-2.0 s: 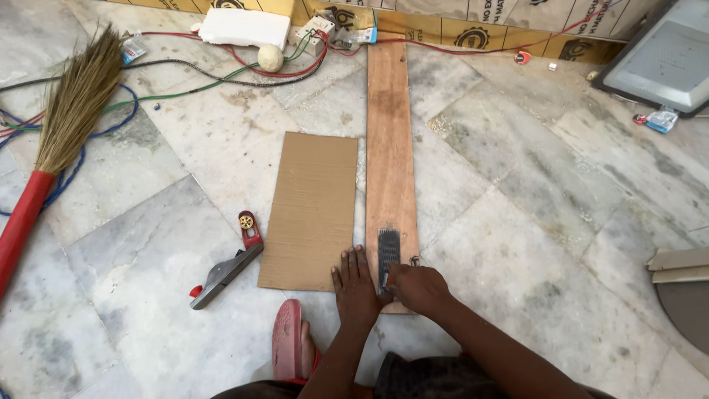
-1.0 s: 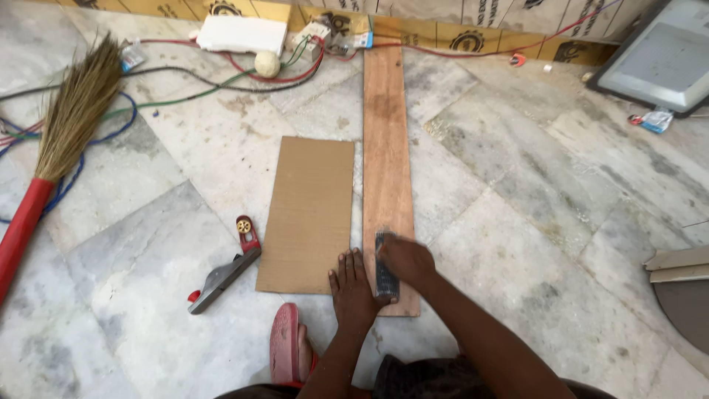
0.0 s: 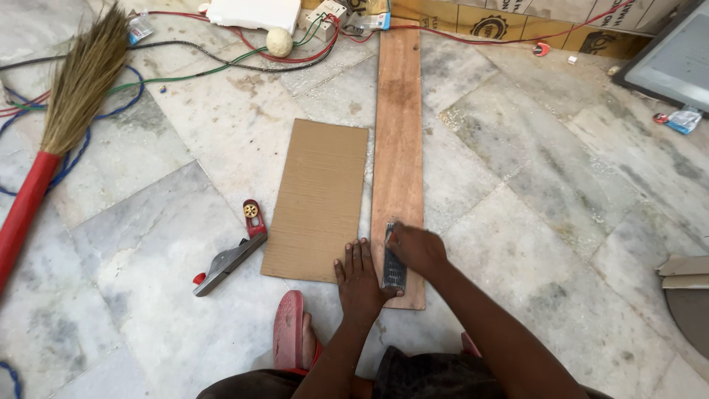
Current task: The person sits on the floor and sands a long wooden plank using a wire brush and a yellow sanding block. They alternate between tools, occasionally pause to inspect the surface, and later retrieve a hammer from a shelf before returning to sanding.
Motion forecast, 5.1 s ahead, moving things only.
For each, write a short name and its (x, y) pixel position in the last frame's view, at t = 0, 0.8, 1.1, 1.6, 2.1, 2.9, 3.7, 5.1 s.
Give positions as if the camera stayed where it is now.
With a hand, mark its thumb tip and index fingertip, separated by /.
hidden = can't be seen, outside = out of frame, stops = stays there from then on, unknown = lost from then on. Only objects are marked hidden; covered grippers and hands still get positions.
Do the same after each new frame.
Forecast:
orange metal plane blade: (391, 238) (388, 265) (390, 232) (390, 250) (392, 263) (390, 235) (393, 266) (432, 286)
dark rectangular sharpening stone: (394, 265) (393, 246) (394, 263) (394, 257) (397, 244) (394, 260) (396, 245) (392, 243)
left hand: (403, 293)/(361, 243) (398, 289)/(358, 241) (403, 293)/(360, 243) (403, 291)/(360, 242) (405, 291)/(361, 243) (403, 291)/(358, 243) (401, 288)/(359, 241) (422, 272)/(422, 266)
right hand: (390, 245)/(398, 240) (390, 270)/(398, 265) (389, 242)/(399, 238) (391, 255)/(400, 249) (394, 269)/(401, 262) (391, 244)/(400, 240) (394, 265)/(402, 260) (461, 260)/(413, 280)

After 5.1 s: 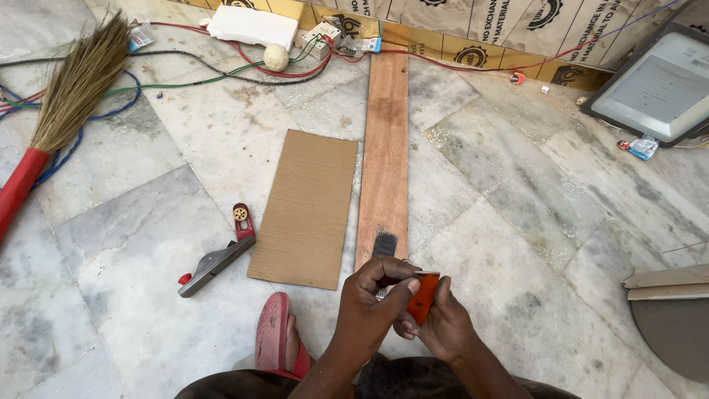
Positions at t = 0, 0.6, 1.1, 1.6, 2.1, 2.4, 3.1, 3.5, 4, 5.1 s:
orange metal plane blade: (422, 296) (419, 292) (419, 291) (416, 297) (414, 304) (416, 297) (422, 281) (402, 281) (396, 294) (390, 285)
dark rectangular sharpening stone: (383, 247) (383, 247) (383, 247) (383, 247) (383, 247) (383, 247) (383, 247) (389, 266) (387, 272) (379, 271)
left hand: (413, 280)/(413, 275) (405, 279)/(409, 275) (402, 275)/(404, 274) (404, 275)/(401, 278) (410, 278)/(396, 282) (425, 297)/(410, 269) (402, 274)/(397, 269) (375, 292)/(374, 266) (375, 303)/(381, 275) (374, 304)/(373, 264)
right hand: (450, 274)/(404, 291) (445, 272)/(409, 310) (445, 273)/(408, 313) (438, 276)/(404, 315) (434, 285)/(404, 321) (416, 295)/(402, 311) (410, 291)/(424, 270) (401, 290)/(410, 278) (396, 303)/(406, 292) (388, 289)/(396, 288)

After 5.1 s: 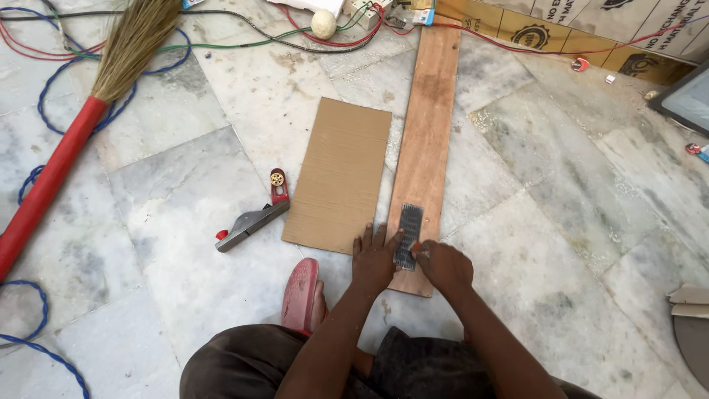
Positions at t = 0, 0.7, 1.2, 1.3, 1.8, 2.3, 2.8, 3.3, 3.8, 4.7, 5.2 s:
orange metal plane blade: (418, 250) (417, 263) (407, 262) (406, 256) (405, 257) (405, 231) (410, 231) (415, 323) (415, 323) hidden hidden
left hand: (399, 268)/(401, 229) (396, 266)/(392, 229) (386, 262)/(390, 229) (391, 272)/(388, 234) (391, 271)/(388, 232) (390, 263)/(382, 226) (390, 217)/(408, 229) (386, 322)/(368, 269) outside outside outside
right hand: (415, 255)/(423, 254) (415, 267)/(422, 261) (406, 265)/(416, 261) (404, 259)/(413, 254) (402, 262)/(412, 255) (405, 242)/(410, 229) (409, 235)/(414, 215) (377, 260)/(326, 259) outside outside outside

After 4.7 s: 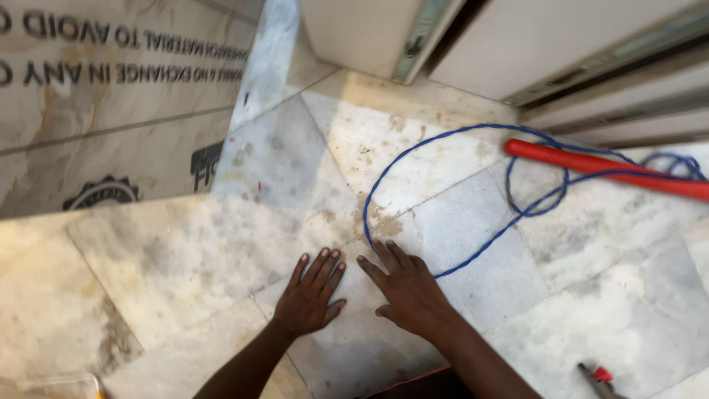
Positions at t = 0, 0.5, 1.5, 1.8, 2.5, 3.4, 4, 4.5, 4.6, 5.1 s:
right hand: (379, 315)/(361, 259) (390, 327)/(363, 264) unknown

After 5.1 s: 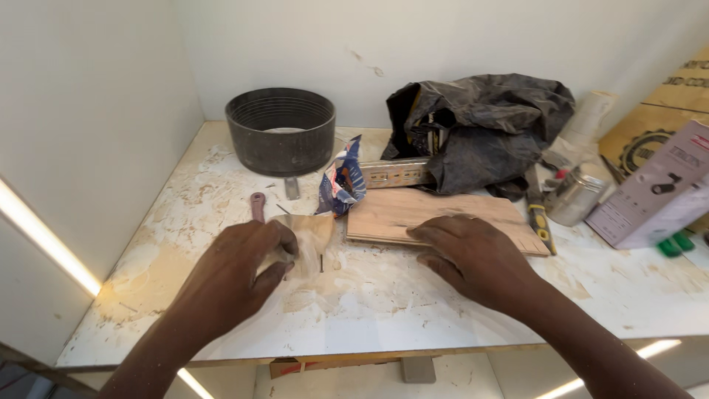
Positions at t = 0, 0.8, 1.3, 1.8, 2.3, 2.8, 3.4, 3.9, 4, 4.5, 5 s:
blue and white nail packet: (342, 183) (341, 181) (330, 183) (328, 192) (327, 178) (348, 194) (339, 176) (340, 147) (336, 144) (338, 151) (331, 206)
crumpled translucent plastic bag: (307, 246) (331, 235) (334, 232) (335, 239) (328, 243) (336, 257) (335, 234) (339, 205) (337, 201) (336, 209) (340, 272)
left hand: (291, 269)/(289, 248) (326, 216)/(323, 186) (330, 238)/(313, 200) (323, 240)/(320, 220) (317, 234)/(313, 205) (322, 224)/(323, 208) (332, 209)/(338, 190) (334, 184)/(338, 164) (333, 179)/(338, 161) (330, 176)/(328, 160) (359, 271)/(356, 242)
right hand: (426, 262)/(417, 233) (374, 216)/(348, 209) (353, 191)/(347, 190) (350, 202)/(350, 203) (342, 188)/(333, 185) (375, 189)/(368, 188) (357, 180)/(353, 175) (346, 159)/(350, 161) (347, 157)/(351, 158) (359, 161)/(356, 155) (401, 260)/(410, 257)

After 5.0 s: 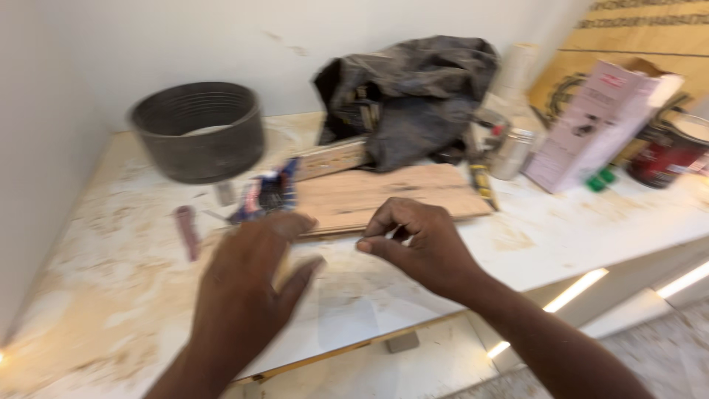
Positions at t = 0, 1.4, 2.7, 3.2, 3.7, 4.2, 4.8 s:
small metal nails: (364, 236) outside outside outside outside (562, 349) (405, 338)
left hand: (312, 267)/(302, 234) outside outside outside outside (504, 362)/(490, 359) (373, 337)/(370, 341)
right hand: (365, 245)/(377, 240) outside outside outside outside (569, 351)/(562, 353) (407, 336)/(405, 340)

